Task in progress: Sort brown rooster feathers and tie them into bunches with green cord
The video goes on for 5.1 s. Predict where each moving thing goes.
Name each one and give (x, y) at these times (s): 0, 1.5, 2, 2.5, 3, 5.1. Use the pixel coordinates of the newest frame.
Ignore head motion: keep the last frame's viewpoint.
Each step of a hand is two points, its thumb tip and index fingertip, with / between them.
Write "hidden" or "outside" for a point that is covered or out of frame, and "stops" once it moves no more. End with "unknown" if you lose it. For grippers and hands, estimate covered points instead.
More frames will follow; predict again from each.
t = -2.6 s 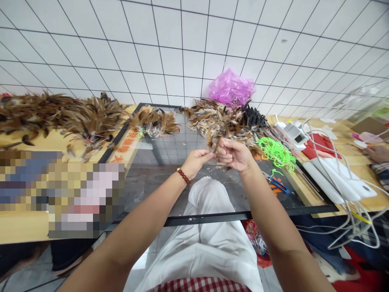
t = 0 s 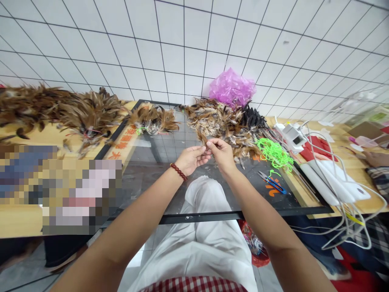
small bunch of brown rooster feathers: (203, 140) (208, 141) (207, 139) (202, 137) (189, 133) (189, 133)
left hand: (208, 148)/(208, 150) (211, 150)/(208, 154) (210, 147)/(209, 151) (206, 145)/(206, 149) (197, 138)/(196, 141) (197, 139)/(196, 141)
right hand: (207, 142)/(208, 143) (207, 146)/(208, 150) (208, 144)/(207, 144) (201, 151)/(208, 132) (217, 144)/(214, 143) unknown

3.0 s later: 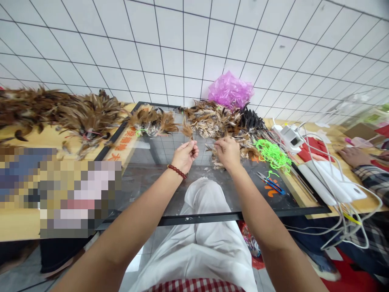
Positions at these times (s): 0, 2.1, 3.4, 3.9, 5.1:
small bunch of brown rooster feathers: (188, 134) (189, 134) (202, 138) (204, 140) (195, 136)
left hand: (197, 140)/(196, 142) (197, 140)/(196, 142) (205, 146)/(203, 151) (208, 152)/(204, 157) (200, 143)/(200, 146)

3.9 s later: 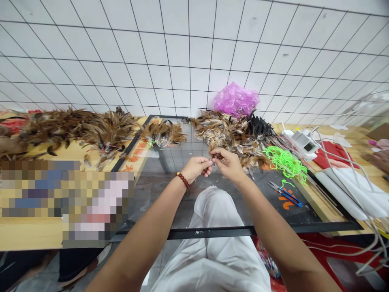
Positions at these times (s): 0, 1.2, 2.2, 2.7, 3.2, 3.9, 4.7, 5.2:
small bunch of brown rooster feathers: (212, 150) (203, 146) (205, 148) (209, 150) (218, 151) (199, 144) (211, 151) (197, 143)
left hand: (217, 162)/(212, 167) (208, 153)/(208, 156) (208, 156)/(210, 157) (210, 158)/(211, 160) (217, 163)/(218, 166) (205, 152)/(204, 154) (215, 163)/(212, 167) (204, 151)/(204, 154)
right hand: (215, 159)/(211, 154) (217, 151)/(217, 151) (211, 155)/(212, 157) (210, 156)/(211, 159) (213, 156)/(216, 162) (211, 173)/(209, 172) (215, 160)/(209, 161) (209, 161)/(206, 157)

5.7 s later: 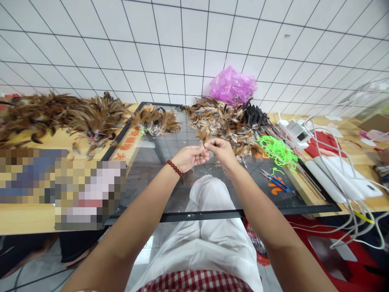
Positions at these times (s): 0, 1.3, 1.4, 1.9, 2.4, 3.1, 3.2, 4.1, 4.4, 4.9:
small bunch of brown rooster feathers: (202, 138) (205, 139) (207, 140) (191, 134) (193, 134) (202, 139) (202, 140) (197, 137) (203, 139) (205, 137)
left hand: (205, 149)/(207, 151) (202, 148)/(203, 151) (203, 151)/(204, 154) (200, 141)/(197, 146) (202, 142)/(200, 145) (207, 147)/(205, 150) (207, 148)/(204, 152) (204, 146)/(204, 148) (208, 147)/(206, 151) (208, 148)/(207, 153)
right hand: (203, 145)/(206, 146) (208, 148)/(208, 149) (208, 149)/(208, 150) (219, 140)/(212, 139) (210, 144)/(207, 145) (208, 146)/(207, 147) (209, 145)/(207, 146) (207, 142)/(209, 147) stops

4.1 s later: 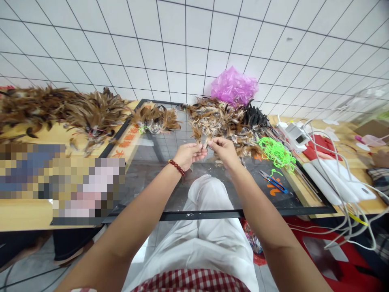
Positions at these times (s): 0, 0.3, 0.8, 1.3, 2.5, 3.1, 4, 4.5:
small bunch of brown rooster feathers: (198, 136) (204, 138) (206, 137) (205, 138) (190, 133) (189, 133) (200, 139) (191, 134)
left hand: (204, 145)/(204, 148) (209, 147)/(207, 151) (209, 148)/(208, 153) (209, 148)/(208, 150) (199, 138)/(198, 141) (198, 139)/(198, 141) (207, 147)/(207, 149) (203, 139)/(200, 142)
right hand: (207, 142)/(210, 147) (206, 144)/(207, 148) (206, 142)/(208, 148) (204, 144)/(207, 147) (215, 155)/(210, 156) (213, 151)/(208, 151) (208, 140)/(209, 142) (200, 147)/(202, 146)

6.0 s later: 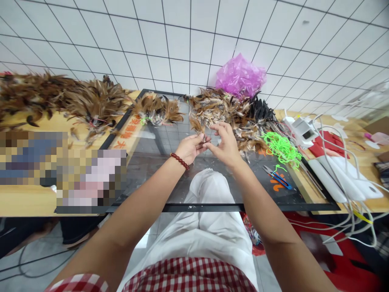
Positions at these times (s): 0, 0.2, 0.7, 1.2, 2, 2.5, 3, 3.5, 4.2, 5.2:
small bunch of brown rooster feathers: (199, 129) (201, 130) (204, 132) (200, 129) (210, 134) (212, 133) (204, 132) (213, 137) (202, 128) (200, 127)
left hand: (206, 134)/(205, 137) (206, 135)/(206, 137) (211, 138)/(210, 141) (207, 137)/(208, 138) (214, 145)/(213, 147) (215, 144)/(216, 147) (211, 142)/(211, 142) (215, 148)/(217, 151) (210, 139)/(211, 141) (208, 136)/(208, 137)
right hand: (205, 143)/(209, 128) (206, 143)/(208, 126) (209, 137)/(211, 138) (207, 145)/(208, 132) (212, 142)/(211, 147) (210, 140)/(214, 144) (209, 139)/(212, 136) (211, 142)/(216, 146) (212, 136)/(214, 135) (211, 136)/(209, 136)

